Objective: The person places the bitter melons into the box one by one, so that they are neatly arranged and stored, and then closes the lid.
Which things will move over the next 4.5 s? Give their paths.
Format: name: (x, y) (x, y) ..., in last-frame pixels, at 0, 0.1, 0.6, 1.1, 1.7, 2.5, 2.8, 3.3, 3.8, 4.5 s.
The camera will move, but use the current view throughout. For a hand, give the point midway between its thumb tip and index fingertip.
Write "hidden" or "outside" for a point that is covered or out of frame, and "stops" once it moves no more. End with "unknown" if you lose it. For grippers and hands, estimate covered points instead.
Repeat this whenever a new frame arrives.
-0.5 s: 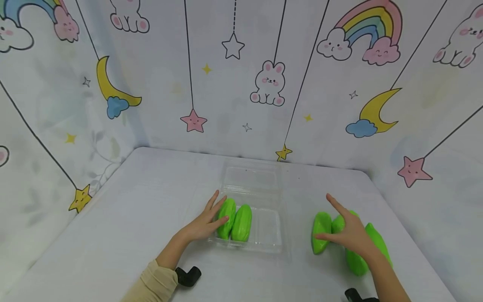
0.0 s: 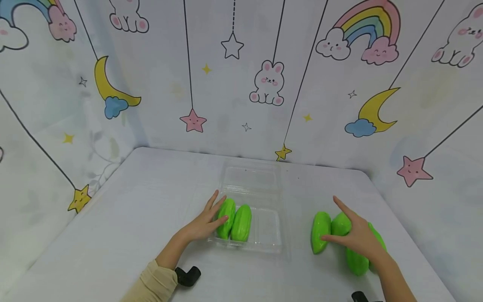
right hand: (331, 217) (333, 217) (343, 218) (352, 222) (366, 227) (375, 236) (374, 237) (373, 240) (376, 243) (381, 239)

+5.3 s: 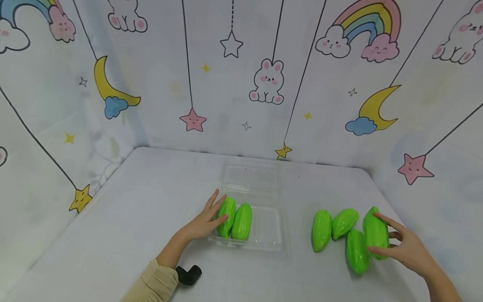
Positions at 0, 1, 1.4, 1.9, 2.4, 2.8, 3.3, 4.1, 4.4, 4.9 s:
green bitter melon with pointed tip: (376, 234) (347, 228) (342, 225) (332, 223) (320, 218) (310, 217) (298, 216) (280, 215) (276, 216) (271, 216)
right hand: (374, 229) (345, 226) (341, 223) (330, 220) (318, 217) (309, 215) (295, 215) (277, 215) (273, 215) (267, 215)

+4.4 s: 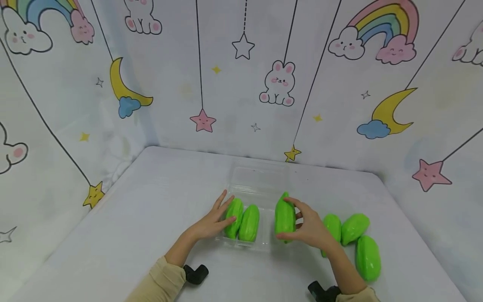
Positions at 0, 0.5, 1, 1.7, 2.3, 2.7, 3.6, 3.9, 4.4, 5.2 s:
green bitter melon with pointed tip: (285, 218) (280, 218) (274, 218) (269, 221) (266, 222) stops
right hand: (282, 218) (276, 217) (271, 217) (266, 219) (263, 221) (261, 224) (261, 222) (264, 220) (272, 217) (290, 218)

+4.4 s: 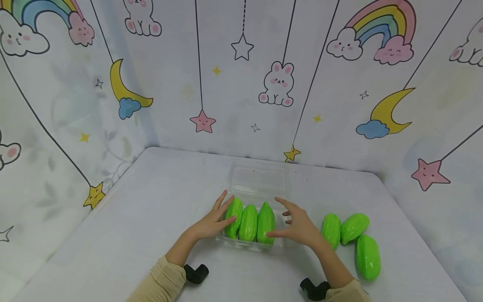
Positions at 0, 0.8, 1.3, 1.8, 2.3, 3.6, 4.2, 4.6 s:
right hand: (272, 217) (289, 218) (304, 218) (321, 220) (331, 222) (356, 234) (367, 240) (369, 244)

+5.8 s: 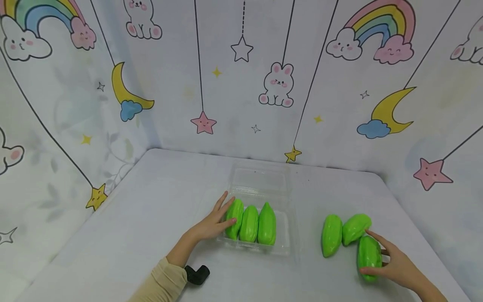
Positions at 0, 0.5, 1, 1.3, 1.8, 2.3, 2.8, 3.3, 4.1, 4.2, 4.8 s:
plump green bitter melon: (370, 258) (369, 258) (372, 255) (374, 250) (360, 240) (346, 236) (336, 233) (325, 228) (305, 223) (302, 222) (290, 220)
right hand: (367, 250) (368, 251) (370, 247) (370, 243) (356, 235) (343, 230) (334, 227) (322, 223) (301, 218) (299, 217) (286, 215)

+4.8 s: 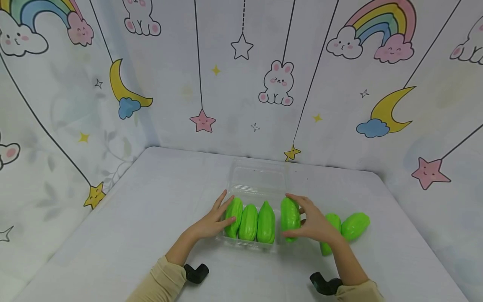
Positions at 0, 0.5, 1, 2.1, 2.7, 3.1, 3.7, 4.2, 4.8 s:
right hand: (285, 214) (279, 216) (278, 218) (281, 216) (295, 211) (309, 210) (327, 209) (343, 211) (355, 212)

